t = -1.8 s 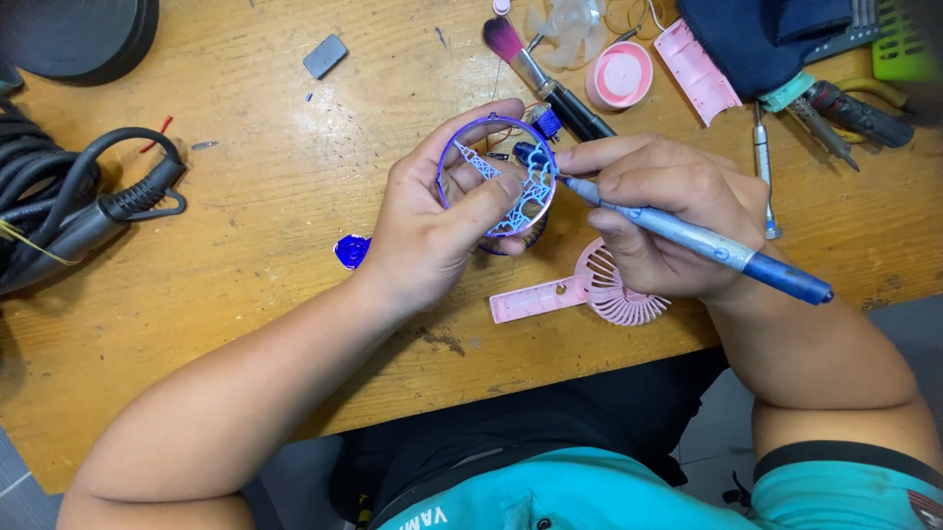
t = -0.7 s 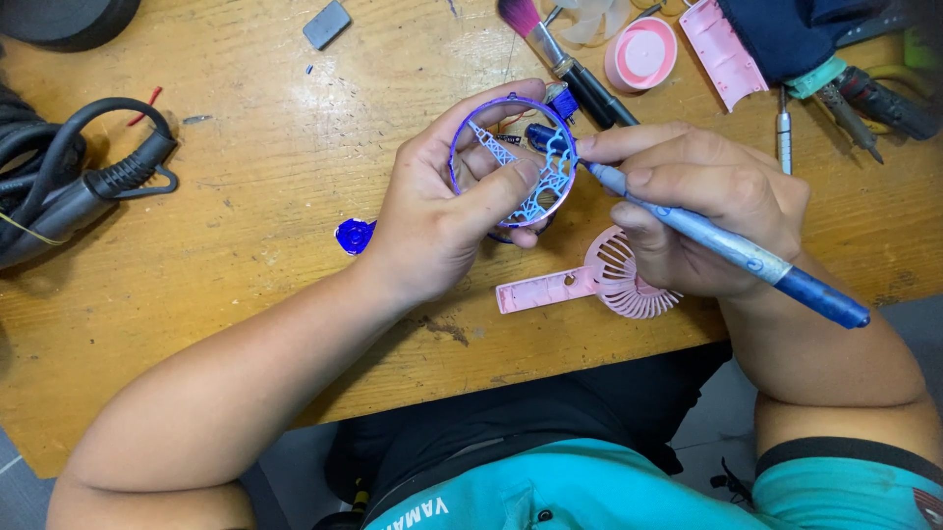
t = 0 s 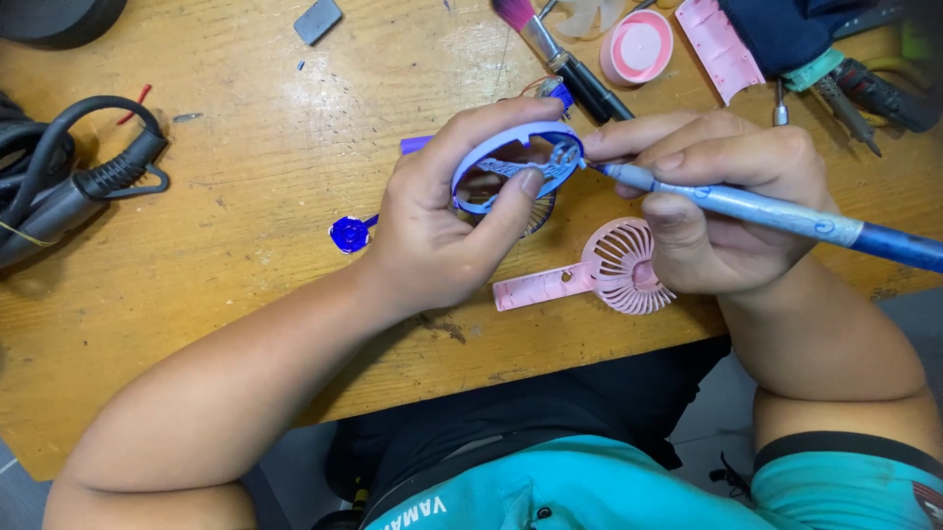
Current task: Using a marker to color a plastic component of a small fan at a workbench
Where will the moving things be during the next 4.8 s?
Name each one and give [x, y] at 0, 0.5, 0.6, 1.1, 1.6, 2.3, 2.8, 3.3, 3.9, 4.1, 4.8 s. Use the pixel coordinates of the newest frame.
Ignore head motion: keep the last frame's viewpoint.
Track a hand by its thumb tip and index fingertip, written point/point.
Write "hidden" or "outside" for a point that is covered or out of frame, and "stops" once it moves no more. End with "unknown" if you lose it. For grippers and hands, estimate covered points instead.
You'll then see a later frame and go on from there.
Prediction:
left hand: [534, 177]/[548, 110] [535, 181]/[557, 130] [537, 179]/[560, 131] [537, 186]/[564, 138] [538, 184]/[564, 140] [537, 184]/[564, 140] [536, 181]/[559, 137] [536, 175]/[542, 103] stops
right hand: [655, 200]/[662, 169] [642, 200]/[642, 172] [642, 200]/[642, 176] [648, 194]/[647, 167] [643, 202]/[646, 179] [647, 203]/[654, 185] [646, 205]/[652, 179] [668, 203]/[670, 170] [663, 202]/[657, 179] [653, 206]/[648, 182] [653, 210]/[647, 179]

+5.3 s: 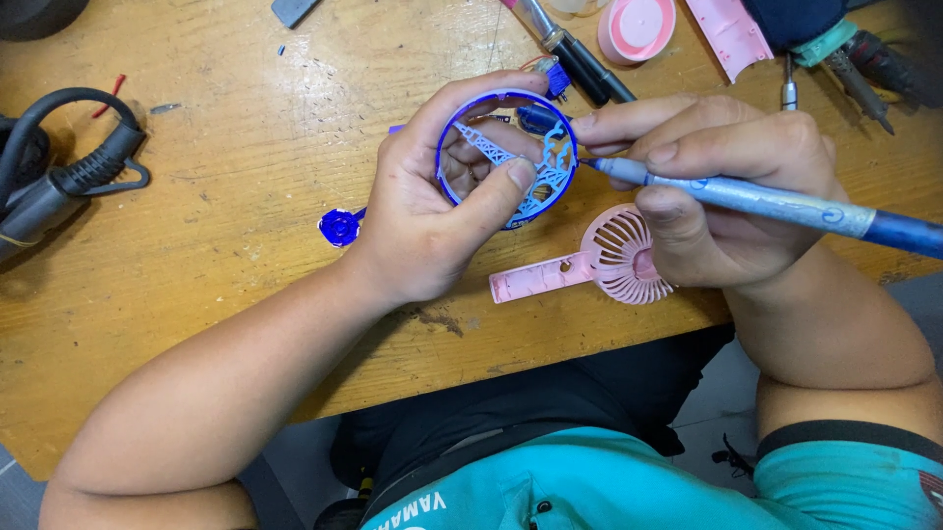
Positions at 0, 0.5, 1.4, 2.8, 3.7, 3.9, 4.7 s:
blue round fan cover with Eiffel Tower design: [507, 158] [507, 159] [512, 158] [511, 127] [527, 150] stops
blue twin-tip marker: [763, 202] [767, 207] [773, 219] [747, 159] [711, 129] [704, 145] [701, 147]
left hand: [533, 165]/[537, 85] [531, 166]/[537, 89] [531, 172]/[537, 109] [526, 142]/[507, 58] [532, 170]/[532, 68] [530, 176]/[538, 68] [539, 172]/[528, 83]
right hand: [653, 196]/[651, 164] [659, 202]/[653, 168] [659, 204]/[660, 175] [688, 127]/[713, 79] [639, 143]/[654, 63] [630, 159]/[658, 84] [635, 158]/[659, 86]

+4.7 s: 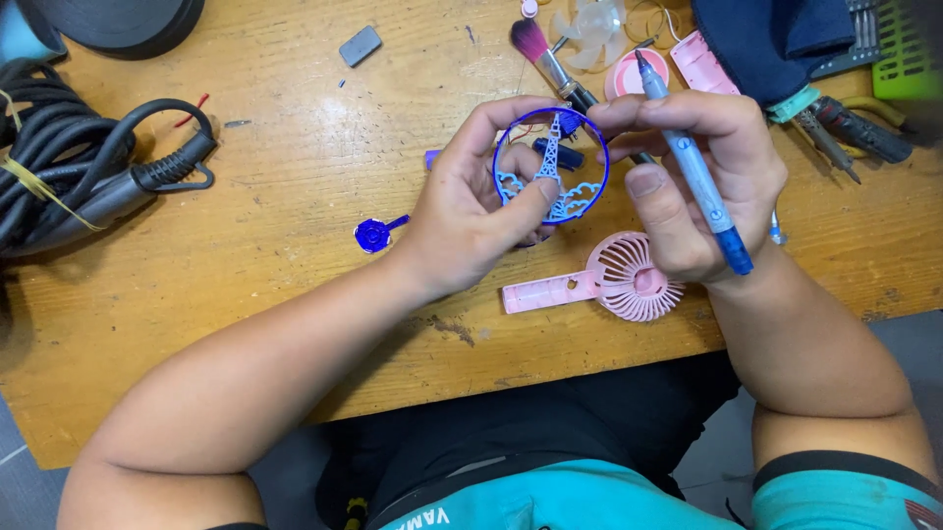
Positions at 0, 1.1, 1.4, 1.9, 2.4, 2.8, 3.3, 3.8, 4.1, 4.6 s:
blue round fan cover with Eiffel Tower design: [551, 165] [537, 138] [539, 136] [554, 156] [570, 175] [566, 189] [571, 180] stops
blue twin-tip marker: [693, 162] [679, 163] [769, 186] [740, 199] [752, 193] [751, 179] [752, 173] [741, 199] [735, 205] [722, 208]
left hand: [555, 184]/[548, 112] [520, 158]/[517, 113] [520, 158]/[520, 126] [546, 180]/[541, 156] [600, 265]/[574, 166] [590, 284]/[576, 185] [549, 238]/[576, 165] [553, 240]/[578, 172] stops
right hand: [638, 170]/[658, 113] [639, 150]/[647, 106] [681, 161]/[676, 138] [632, 177]/[629, 161] [646, 176]/[646, 157] [645, 178]/[641, 160] [647, 175]/[644, 159] [628, 185]/[622, 170] [623, 190]/[616, 172] [613, 189]/[611, 170]

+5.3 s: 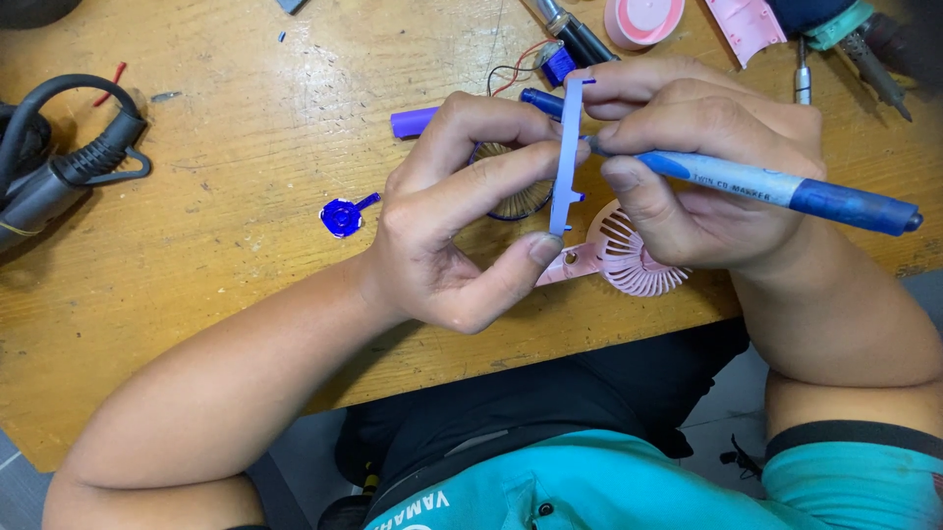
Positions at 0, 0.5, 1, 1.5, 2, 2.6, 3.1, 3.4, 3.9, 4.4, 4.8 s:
blue twin-tip marker: [751, 181] [755, 180] [752, 186] [765, 167] [763, 182] [761, 184] [761, 184] [763, 183] [764, 182] [763, 184] [770, 181]
right hand: [611, 162]/[604, 136] [613, 157]/[610, 131] [611, 168]/[606, 137] [627, 156]/[623, 127] [616, 160]/[617, 137] [614, 163]/[613, 135] [616, 160]/[618, 129] [619, 156]/[619, 129] [623, 155]/[619, 129] [617, 164]/[621, 136] [628, 153]/[625, 131]

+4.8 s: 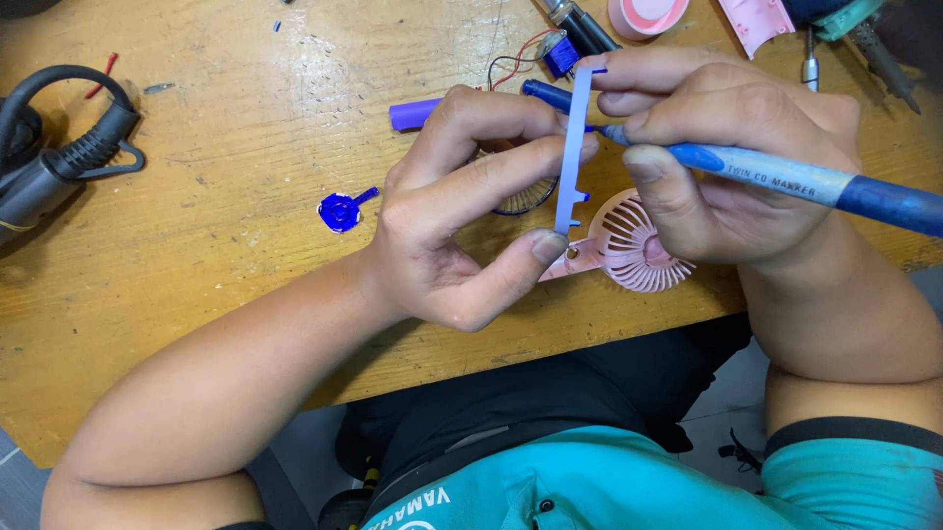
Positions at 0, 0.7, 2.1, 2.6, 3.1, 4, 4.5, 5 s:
blue round fan cover with Eiffel Tower design: [573, 149] [570, 147] [572, 146] [550, 123] [559, 133] [578, 146] [561, 120] [529, 113]
blue twin-tip marker: [781, 175] [789, 154] [781, 164] [820, 120] [818, 135] [655, 142] [763, 127] [825, 125]
left hand: [552, 229]/[577, 142] [550, 230]/[575, 134] [550, 230]/[579, 138] [503, 165]/[558, 105] [516, 134]/[576, 113] [542, 177]/[582, 125] [551, 157]/[561, 102] [530, 139]/[540, 93]
right hand: [634, 147]/[631, 123] [638, 130]/[632, 117] [637, 140]/[628, 118] [713, 95]/[715, 69] [706, 109]/[708, 64] [559, 229]/[607, 90] [662, 176]/[755, 41] [676, 121]/[691, 75]

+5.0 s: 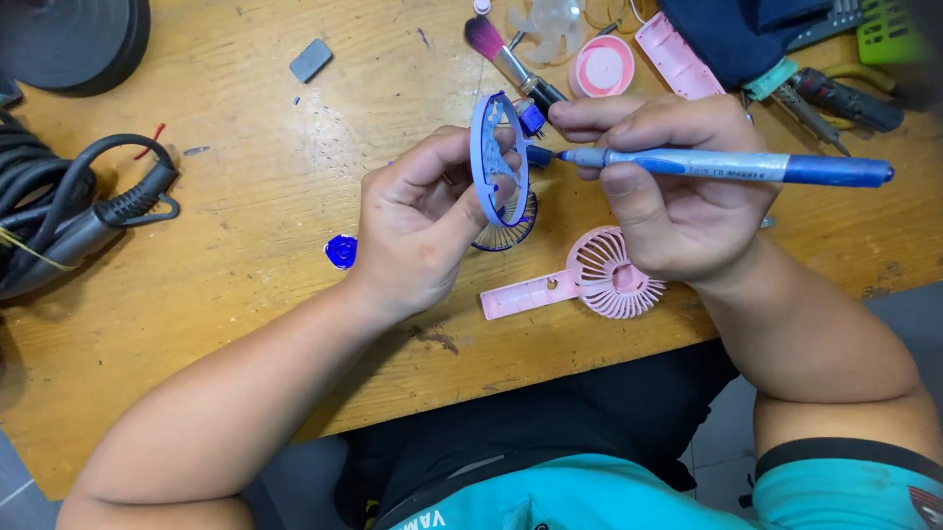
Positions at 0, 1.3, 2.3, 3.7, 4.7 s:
blue round fan cover with Eiffel Tower design: [500, 160] [526, 185] stops
blue twin-tip marker: [722, 165] [687, 183] [684, 190] [689, 193] [695, 190]
left hand: [500, 181]/[508, 145] [518, 201]/[526, 161] [523, 206]/[528, 167] stops
right hand: [611, 164]/[620, 129] [574, 179]/[588, 152] [570, 184]/[582, 158] [573, 184]/[589, 165] [582, 180]/[595, 164]

